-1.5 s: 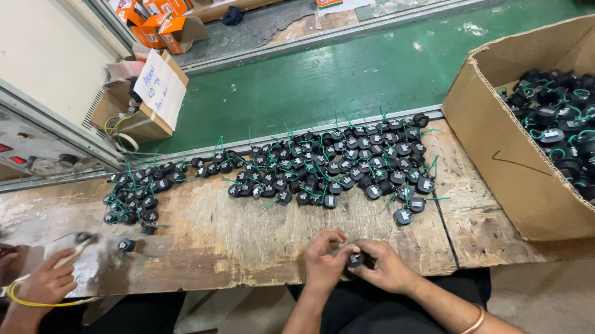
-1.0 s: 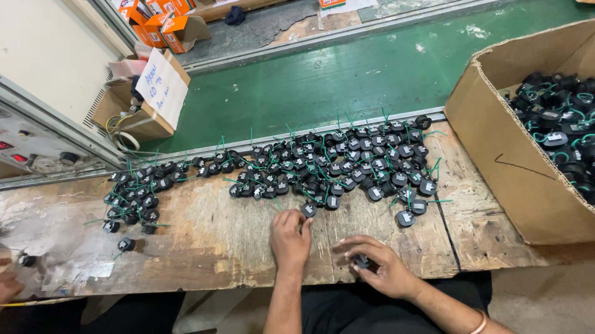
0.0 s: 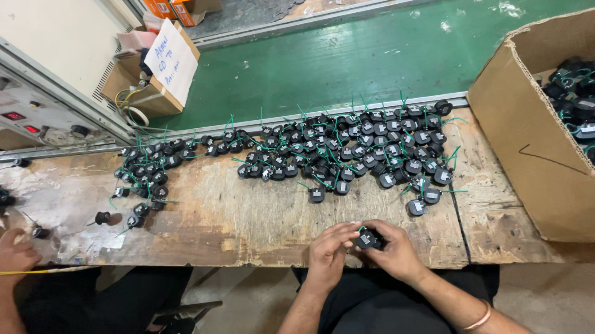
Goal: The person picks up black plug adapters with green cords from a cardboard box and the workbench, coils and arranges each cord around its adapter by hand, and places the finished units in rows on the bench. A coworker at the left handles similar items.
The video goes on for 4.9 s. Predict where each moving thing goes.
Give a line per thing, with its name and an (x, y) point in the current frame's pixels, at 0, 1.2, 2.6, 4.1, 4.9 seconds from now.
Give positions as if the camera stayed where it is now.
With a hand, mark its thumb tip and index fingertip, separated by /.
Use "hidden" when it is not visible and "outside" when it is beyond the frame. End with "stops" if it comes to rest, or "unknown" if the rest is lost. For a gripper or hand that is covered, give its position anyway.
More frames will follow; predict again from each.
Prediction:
bunch of black adapters with green cords: (370, 239) (376, 243) (386, 239) (386, 227) (387, 235)
black adapter with green cord: (317, 194) (374, 243) hidden hidden hidden
black adapter with green cord: hidden hidden (269, 192) (316, 232) (369, 246)
left hand: (354, 240)/(357, 232) (364, 240)/(366, 232) (361, 236)/(361, 228) (305, 213)/(303, 211) (367, 234)/(355, 228)
right hand: (361, 246)/(360, 223) (359, 253)/(359, 234) (366, 247)/(367, 228) (385, 230)/(376, 210) (372, 243)/(366, 222)

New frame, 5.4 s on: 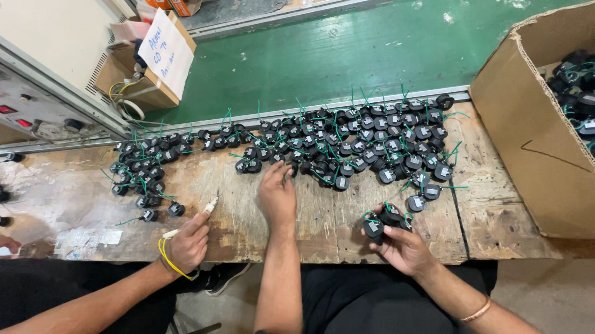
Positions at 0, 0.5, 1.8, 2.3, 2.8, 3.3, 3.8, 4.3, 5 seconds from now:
bunch of black adapters with green cords: (387, 222) (384, 223) (368, 223) (377, 222) stops
black adapter with green cord: hidden hidden (314, 216) (364, 224) hidden hidden hidden hidden hidden
black adapter with green cord: hidden hidden hidden hidden hidden hidden (277, 205) (372, 230) hidden
black adapter with green cord: hidden hidden hidden hidden hidden (288, 179) (300, 189) stops
left hand: (288, 171)/(286, 163) (363, 216)/(362, 209) (308, 198)/(310, 191) (364, 228)/(354, 226) (314, 186)/(301, 181) (296, 180)/(285, 167) (272, 205)/(261, 196) (367, 216)/(368, 207) (370, 229)/(363, 223)
right hand: (384, 224)/(373, 204) (376, 231)/(373, 200) (377, 231)/(364, 198) (364, 238)/(368, 196) (369, 237)/(372, 196) (371, 240)/(371, 198) (373, 237)/(371, 196) (380, 237)/(366, 199) (365, 245)/(368, 193)

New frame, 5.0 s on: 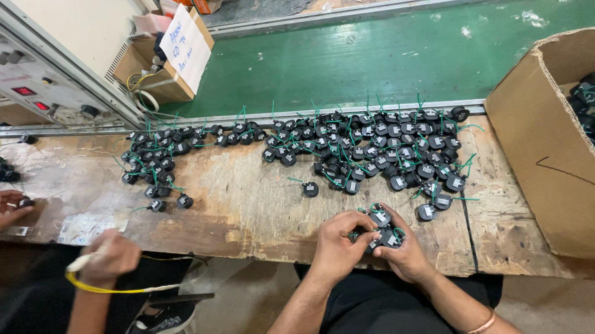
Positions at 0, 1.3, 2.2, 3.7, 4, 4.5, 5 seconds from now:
black adapter with green cord: (310, 189) (310, 189) (310, 189) (339, 232) (375, 246) (368, 253) (370, 248)
left hand: (376, 235)/(370, 228) (382, 236)/(386, 229) (288, 211)/(274, 198) (342, 223)/(341, 217) (371, 235)/(375, 229) (351, 239)/(340, 230) (255, 124)/(229, 107)
right hand: (370, 251)/(376, 200) (381, 249)/(371, 204) (389, 239)/(381, 206) (368, 245)/(365, 209) (361, 251)/(356, 233) (366, 261)/(362, 244) (358, 256)/(360, 242)

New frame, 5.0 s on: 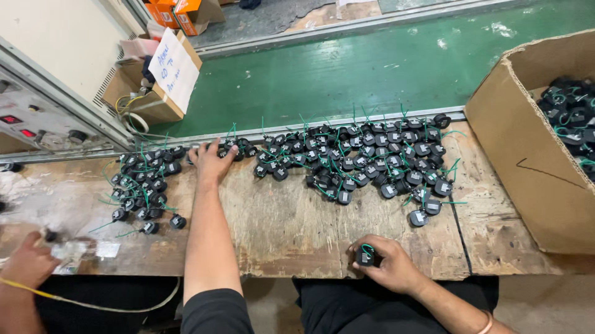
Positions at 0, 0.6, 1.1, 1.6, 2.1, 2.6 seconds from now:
black adapter with green cord: (366, 256) (355, 283) (360, 270) (368, 263) (370, 259) (374, 264)
cluster of black adapters with green cords: (229, 150) (327, 207) (340, 224) stops
black adapter with green cord: hidden hidden hidden (290, 236) (279, 240) (363, 263)
left hand: (246, 140)/(219, 124) (345, 210)/(308, 180) (349, 237)/(333, 211) (287, 216)/(280, 206) (269, 235)/(260, 229) (363, 271)/(362, 261)
right hand: (356, 266)/(356, 251) (350, 286)/(348, 274) (353, 277)/(351, 265) (358, 272)/(354, 255) (359, 267)/(350, 241) (359, 279)/(357, 248)

